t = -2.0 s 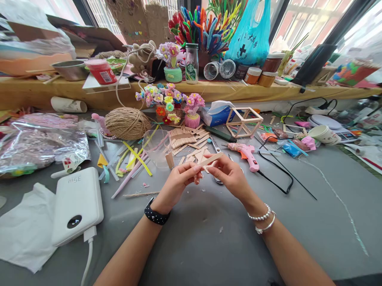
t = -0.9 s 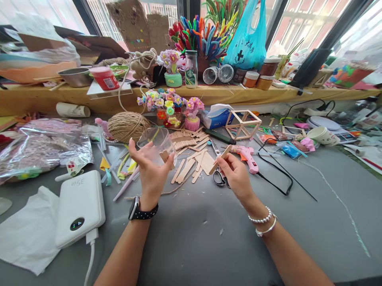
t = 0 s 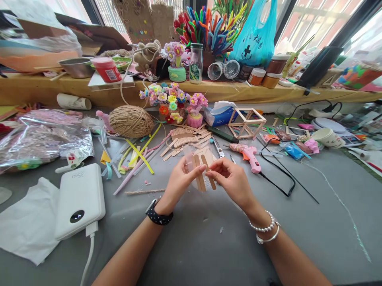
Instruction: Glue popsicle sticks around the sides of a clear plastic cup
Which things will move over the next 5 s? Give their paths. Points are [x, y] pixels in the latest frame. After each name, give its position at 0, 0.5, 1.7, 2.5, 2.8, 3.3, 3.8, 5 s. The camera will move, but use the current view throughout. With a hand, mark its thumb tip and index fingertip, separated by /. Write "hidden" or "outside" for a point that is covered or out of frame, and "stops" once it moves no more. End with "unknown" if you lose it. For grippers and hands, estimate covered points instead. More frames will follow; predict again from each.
clear plastic cup with sticks glued on: [199, 171] [202, 174] [205, 168] [194, 161] [190, 161] [198, 168] [201, 171] [201, 172]
wooden popsicle stick: [208, 172] [205, 174] [218, 166] [205, 155] [201, 156] [210, 170] [213, 174] [213, 174]
left hand: [205, 165]/[200, 155] [205, 165]/[206, 158] [208, 168]/[208, 155] [201, 162]/[197, 151] [195, 159]/[194, 148] [204, 164]/[202, 150] [207, 169]/[205, 152] [208, 168]/[206, 153]
right hand: [206, 172]/[210, 172] [202, 178]/[206, 155] [218, 159]/[214, 155] [210, 180]/[204, 167] [202, 184]/[199, 170] [202, 201]/[198, 160] [203, 202]/[199, 161] [206, 199]/[203, 157]

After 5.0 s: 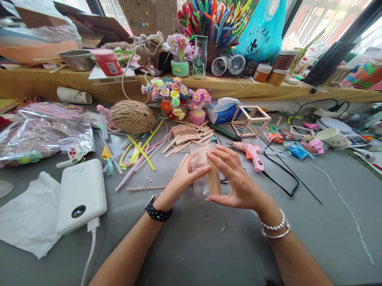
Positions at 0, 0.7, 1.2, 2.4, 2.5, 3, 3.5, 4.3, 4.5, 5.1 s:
clear plastic cup with sticks glued on: [204, 169] [203, 168] [200, 164] [196, 158] [196, 158] [199, 159] [207, 163] [213, 177] [211, 172] [211, 172]
wooden popsicle stick: [216, 172] [215, 172] [208, 159] [204, 156] [205, 155] [205, 153] [215, 155] [212, 171] stops
left hand: [211, 166]/[209, 150] [210, 166]/[207, 149] [204, 159]/[201, 144] [200, 158]/[197, 145] [201, 159]/[198, 145] [201, 158]/[198, 142] [187, 152]/[188, 141] [213, 174]/[216, 162] [212, 172]/[213, 158] [215, 173]/[212, 160]
right hand: [208, 198]/[206, 154] [207, 209]/[213, 149] [213, 171]/[209, 147] [204, 176]/[207, 152] [199, 182]/[209, 149] [213, 165]/[213, 150] [228, 155]/[221, 152] [212, 177]/[217, 145] [206, 189]/[215, 145] [206, 192]/[214, 147]

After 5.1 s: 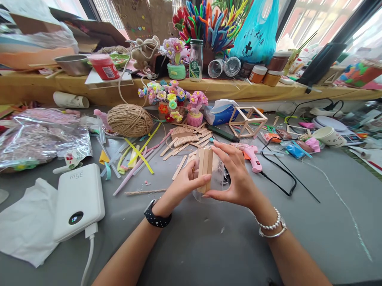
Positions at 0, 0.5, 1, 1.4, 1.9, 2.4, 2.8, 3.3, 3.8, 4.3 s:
clear plastic cup with sticks glued on: [208, 174] [205, 171] [186, 159] [180, 156] stops
wooden popsicle stick: [209, 171] [215, 170] [214, 159] [197, 160] [201, 162] [202, 161] [199, 174] [199, 169] [213, 188] [211, 168]
pink hot glue gun: [250, 154] [250, 154] [250, 154] [250, 154] [250, 154] [250, 154] [250, 154] [250, 154] [248, 151] [251, 142]
left hand: [213, 175]/[210, 162] [209, 170]/[209, 161] [186, 153]/[184, 154] [188, 160]/[187, 152] [173, 151]/[178, 151] [188, 162]/[187, 155] [208, 173]/[208, 174] [202, 168]/[204, 167] [215, 173]/[215, 183] [215, 172]/[217, 171]
right hand: [204, 194]/[211, 149] [205, 188]/[221, 150] [232, 154]/[235, 156] [217, 165]/[220, 165] [220, 161]/[222, 159] [222, 161]/[225, 159] [221, 172]/[221, 176] [236, 157]/[233, 153] [242, 154]/[251, 154] [244, 149]/[254, 149]

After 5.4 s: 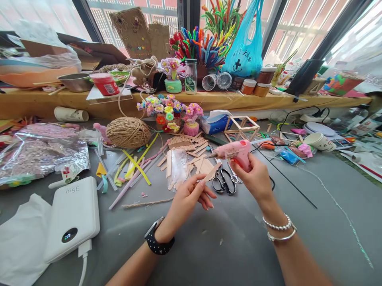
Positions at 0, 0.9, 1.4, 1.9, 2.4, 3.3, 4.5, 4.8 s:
wooden popsicle stick: [210, 173] [201, 169] stops
pink hot glue gun: [237, 153] [239, 155] [239, 155] [240, 155] [241, 154] [244, 153] [247, 152] [248, 151]
left hand: [209, 181]/[210, 179] [200, 177]/[201, 173] stops
right hand: [230, 162]/[235, 164] [237, 165]/[246, 169] [239, 165]/[247, 170] [241, 164]/[249, 170] [242, 164]/[249, 169] [246, 163]/[251, 168] [249, 161]/[254, 167] [251, 162]/[254, 167]

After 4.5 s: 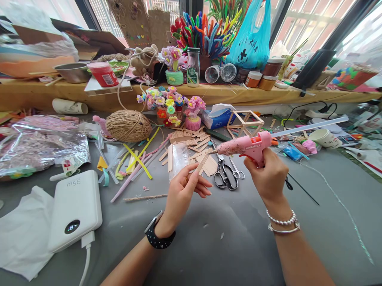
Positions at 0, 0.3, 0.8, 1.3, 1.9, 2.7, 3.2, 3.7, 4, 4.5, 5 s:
wooden popsicle stick: [202, 163] [203, 163] [203, 163] [203, 163] [203, 163] [208, 165] [214, 175] [218, 172] [218, 174] [218, 175] [211, 165]
pink hot glue gun: [251, 147] [252, 146] [253, 146] [254, 145] [255, 146] [257, 145] [249, 148] [244, 150] [244, 151] [245, 151] [240, 156]
left hand: [201, 171]/[202, 167] [200, 172]/[201, 166] [201, 171]/[202, 166] [200, 171]/[201, 166] [201, 171]/[202, 166] [199, 168]/[202, 167] [200, 169]/[198, 174] [202, 170]/[200, 172] [202, 172]/[200, 172] [200, 173]/[199, 172] [193, 163]/[192, 161]
right hand: [252, 157]/[257, 163] [254, 157]/[258, 163] [254, 156]/[256, 161] [256, 157]/[257, 162] [254, 155]/[257, 159] [245, 148]/[247, 154] [241, 151]/[240, 157] [237, 153]/[233, 155] [237, 153]/[233, 154] [239, 152]/[233, 154] [237, 161]/[233, 166]

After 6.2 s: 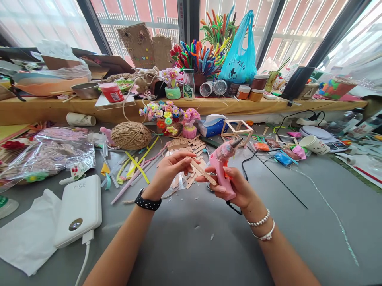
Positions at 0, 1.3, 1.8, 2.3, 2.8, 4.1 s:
wooden popsicle stick: [203, 172] [208, 173] [201, 175] [203, 193] [203, 190] [199, 166]
left hand: [193, 159]/[196, 157] [196, 161]/[201, 156] [195, 161]/[199, 160] [204, 174]/[208, 163] [204, 170]/[209, 166] [196, 174]/[195, 170]
right hand: [222, 169]/[207, 171] [226, 168]/[204, 166] [224, 169]/[205, 166] [227, 170]/[207, 165] [223, 168]/[201, 166] [220, 164]/[209, 155]

